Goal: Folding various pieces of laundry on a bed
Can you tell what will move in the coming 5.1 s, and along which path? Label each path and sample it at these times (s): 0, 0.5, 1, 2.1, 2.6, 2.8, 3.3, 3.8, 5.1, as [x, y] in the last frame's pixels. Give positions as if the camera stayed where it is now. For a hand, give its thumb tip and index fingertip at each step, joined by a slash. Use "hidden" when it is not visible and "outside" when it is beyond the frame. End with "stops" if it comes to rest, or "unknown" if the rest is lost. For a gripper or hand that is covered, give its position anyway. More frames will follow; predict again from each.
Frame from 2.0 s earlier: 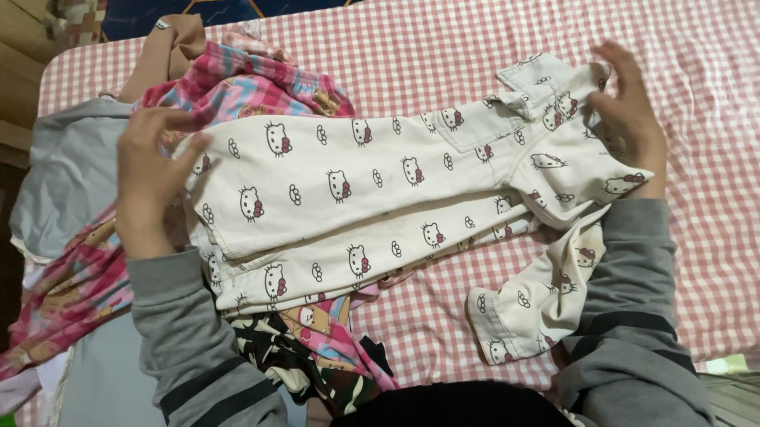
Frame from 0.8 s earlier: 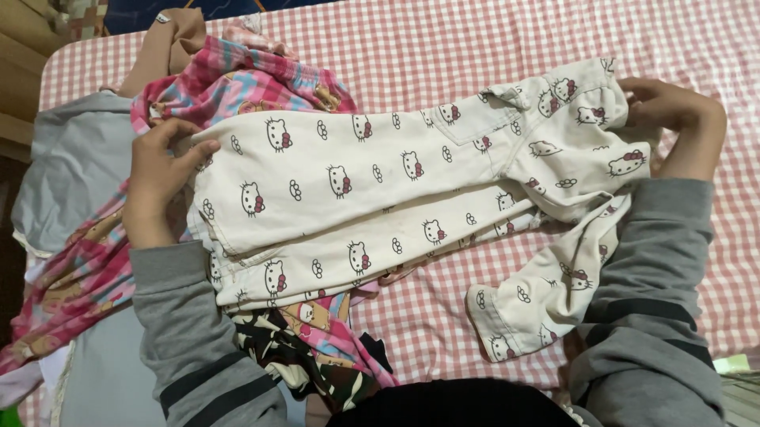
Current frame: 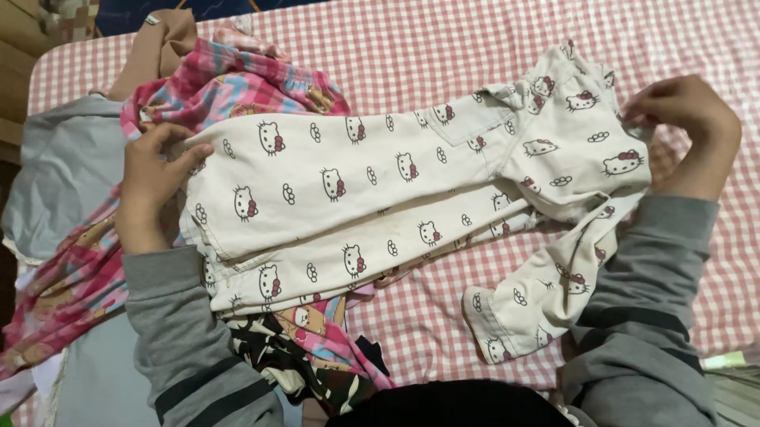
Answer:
left hand: [209, 148]/[195, 137] [207, 147]/[193, 137] [209, 147]/[195, 138] [200, 149]/[187, 127] [324, 175]/[310, 131] [291, 159]/[280, 116] [208, 133]/[193, 134] [199, 133]/[194, 115] [219, 147]/[203, 114]
right hand: [638, 109]/[634, 105] [608, 120]/[601, 118] [607, 118]/[597, 123] [649, 109]/[669, 95] [486, 115]/[520, 77] [484, 109]/[524, 72] [545, 92]/[558, 63] [537, 110]/[563, 78] [497, 114]/[509, 69]

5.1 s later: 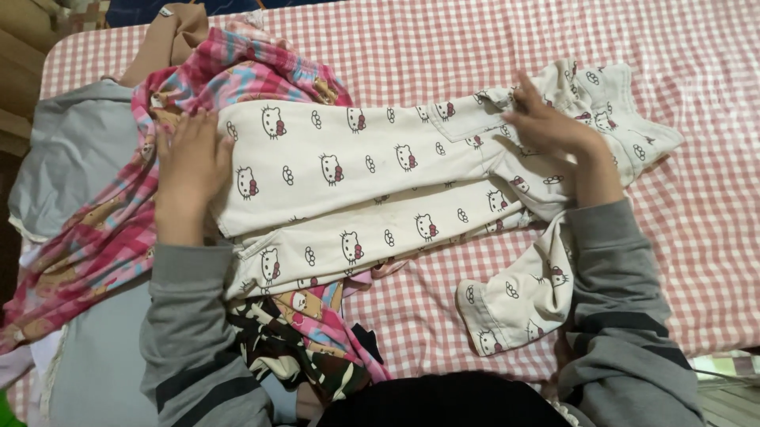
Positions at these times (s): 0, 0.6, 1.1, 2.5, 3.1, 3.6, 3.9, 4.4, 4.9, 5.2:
left hand: [231, 138]/[217, 106] [488, 293]/[536, 295] [529, 296]/[544, 290] [359, 170]/[381, 158] [256, 149]/[265, 155] [241, 137]/[209, 103] [244, 163]/[225, 124] [245, 191]/[262, 167] [248, 156]/[243, 138] [294, 164]/[288, 146]
right hand: [503, 115]/[517, 73] [592, 105]/[600, 81] [607, 105]/[619, 78] [592, 108]/[584, 111] [546, 145]/[549, 135] [525, 188]/[522, 186] [556, 170]/[538, 148] [544, 122]/[552, 95] [519, 115]/[540, 82] [434, 182]/[450, 124]

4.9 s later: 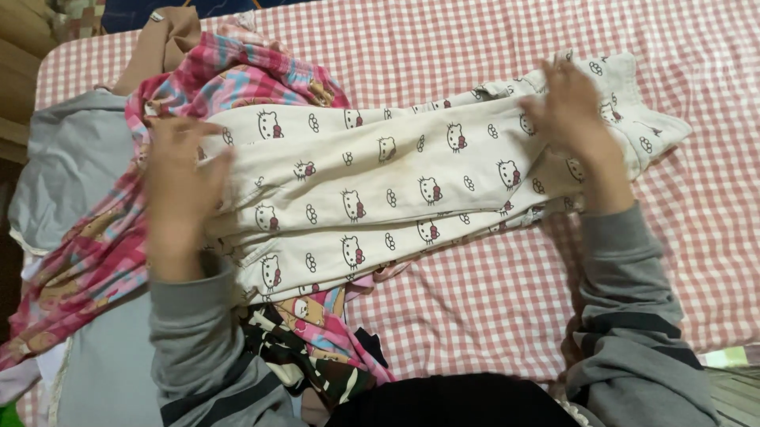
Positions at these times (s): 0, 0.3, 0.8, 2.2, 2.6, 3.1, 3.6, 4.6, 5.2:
left hand: [236, 157]/[231, 139] [284, 164]/[277, 146] [278, 142]/[280, 136] [268, 142]/[190, 95] [374, 195]/[359, 151] [335, 163]/[297, 122] [366, 192]/[349, 148] [242, 147]/[207, 128] [199, 170]/[190, 146]
right hand: [513, 105]/[535, 69] [428, 176]/[443, 116] [427, 178]/[441, 120] [513, 129]/[524, 85] [414, 191]/[419, 143] [452, 167]/[466, 120] [410, 195]/[413, 143] [465, 163]/[483, 107] unknown

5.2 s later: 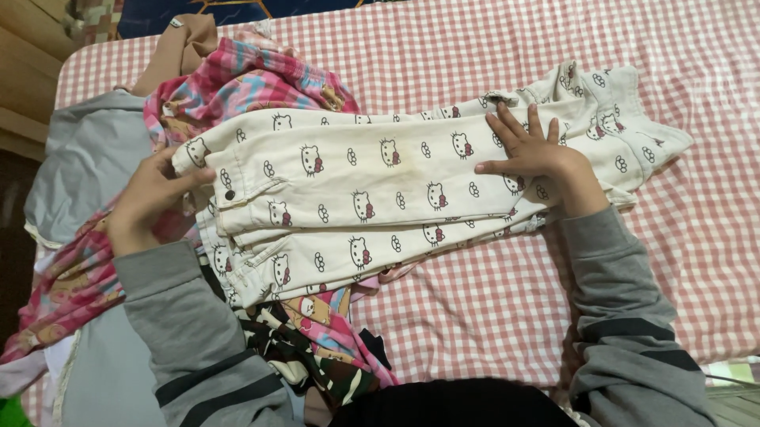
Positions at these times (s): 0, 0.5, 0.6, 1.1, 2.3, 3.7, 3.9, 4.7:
white Hello Kitty print button-up shirt: [427, 180] [424, 180] [423, 181] [427, 178] [492, 170] [496, 167] stops
left hand: [212, 174]/[205, 150] [196, 161]/[177, 134] [190, 159]/[165, 115] [189, 158]/[207, 148] [427, 87]/[431, 79] [406, 176]/[406, 165] [426, 169]/[429, 160] [375, 165]/[372, 157]

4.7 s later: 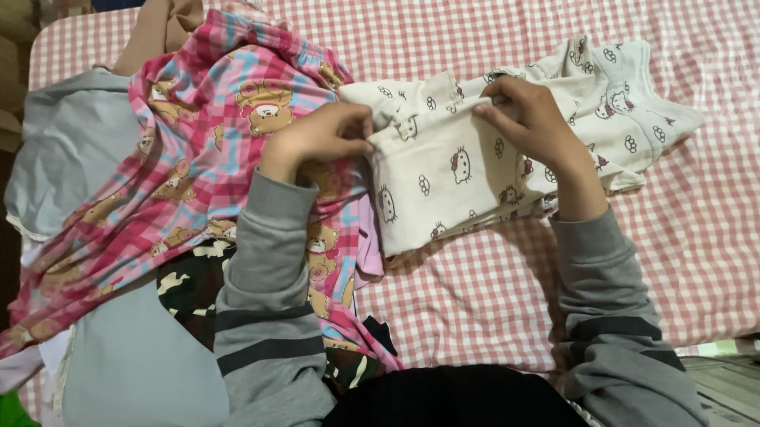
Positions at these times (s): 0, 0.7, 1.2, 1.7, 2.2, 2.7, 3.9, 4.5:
white Hello Kitty print button-up shirt: [499, 146] [503, 145] [507, 146] [505, 144] [507, 141] [504, 144] [524, 135] [614, 95]
left hand: [371, 150]/[368, 141] [446, 189]/[438, 151] [455, 230]/[458, 166] [468, 197]/[455, 130] [419, 141]/[400, 109] [418, 142]/[408, 121] [404, 145]/[413, 142] [605, 116]/[631, 65]
right hand: [476, 111]/[480, 106] [490, 197]/[489, 175] [478, 128]/[488, 128] [489, 103]/[498, 106] [419, 159]/[426, 122] [466, 125]/[474, 102] [424, 159]/[464, 87] [688, 98]/[702, 62]

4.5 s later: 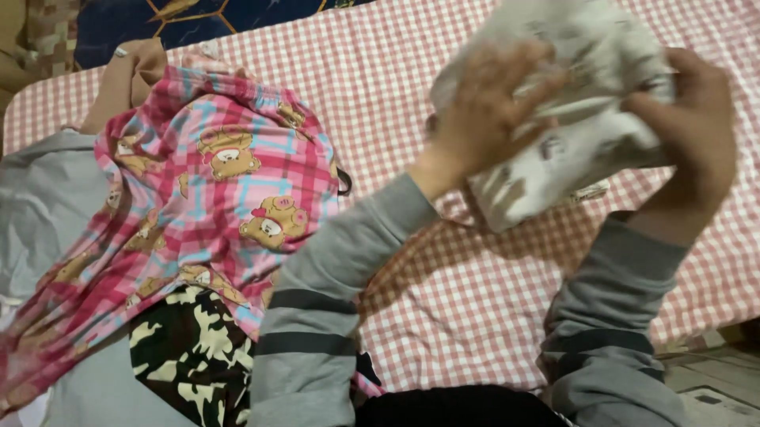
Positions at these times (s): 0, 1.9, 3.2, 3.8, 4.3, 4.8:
white Hello Kitty print button-up shirt: [558, 107] [493, 98] [468, 130] [473, 118] [475, 121] [470, 129]
left hand: [553, 126]/[567, 78] [418, 66]/[428, 68] [408, 126]/[393, 127] [409, 92]/[406, 83] [408, 85]/[395, 77] [408, 93]/[404, 92]

